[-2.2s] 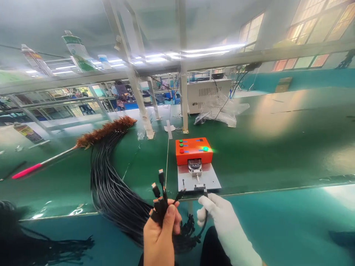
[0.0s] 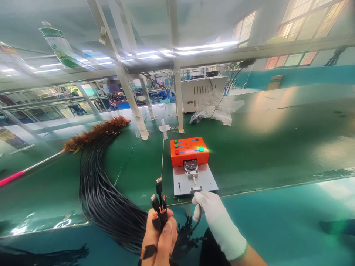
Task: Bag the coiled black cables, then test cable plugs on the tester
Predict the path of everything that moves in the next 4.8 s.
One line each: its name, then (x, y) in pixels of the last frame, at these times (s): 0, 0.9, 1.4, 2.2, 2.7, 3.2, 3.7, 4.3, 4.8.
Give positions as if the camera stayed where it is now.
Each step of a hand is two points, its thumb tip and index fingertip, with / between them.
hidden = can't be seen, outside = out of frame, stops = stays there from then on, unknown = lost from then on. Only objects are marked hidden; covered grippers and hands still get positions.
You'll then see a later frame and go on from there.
left hand: (167, 218)/(171, 215) (173, 214)/(176, 215) (173, 214)/(177, 214) (183, 216)/(186, 219) (168, 213)/(167, 209) (170, 213)/(172, 208) (179, 215)/(181, 212) (165, 214)/(167, 210) (171, 215)/(172, 210)
right hand: (195, 192)/(194, 203) (195, 198)/(194, 207) (195, 195)/(196, 204) (202, 210)/(199, 191) (198, 197)/(197, 212) (196, 192)/(194, 204) (204, 207)/(203, 201) (202, 197)/(198, 209) (199, 192)/(194, 203)

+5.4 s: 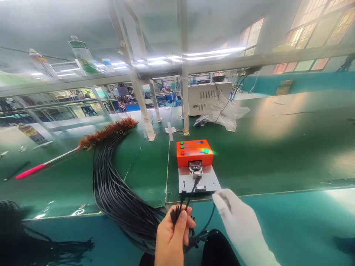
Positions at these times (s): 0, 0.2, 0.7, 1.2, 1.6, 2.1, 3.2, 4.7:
left hand: (187, 210)/(191, 213) (193, 215)/(197, 220) (177, 208)/(182, 211) (180, 208)/(184, 213) (177, 211)/(178, 207) (188, 212)/(192, 212) (175, 211)/(180, 207) (178, 209)/(186, 208)
right hand: (211, 198)/(213, 201) (206, 192)/(200, 194) (199, 196)/(195, 202) (200, 197)/(196, 202) (199, 193)/(195, 199) (209, 199)/(208, 203) (199, 191)/(198, 204) (201, 194)/(198, 202)

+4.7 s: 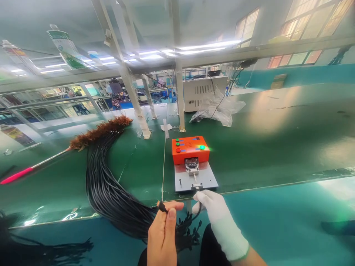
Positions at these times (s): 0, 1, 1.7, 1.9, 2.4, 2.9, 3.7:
bundle of black cables: (118, 206) (119, 208) (117, 207) (117, 207) (117, 207) (117, 207) (113, 201)
left hand: (174, 209)/(182, 208) (188, 213)/(188, 221) (186, 210)/(190, 208) (187, 210)/(191, 208) (186, 212)/(189, 210) (162, 210)/(164, 206) (110, 178)/(107, 181)
right hand: (198, 192)/(195, 200) (203, 201)/(199, 198) (202, 196)/(203, 206) (201, 195)/(201, 205) (199, 193)/(200, 202) (204, 209)/(204, 221) (112, 234)/(117, 202)

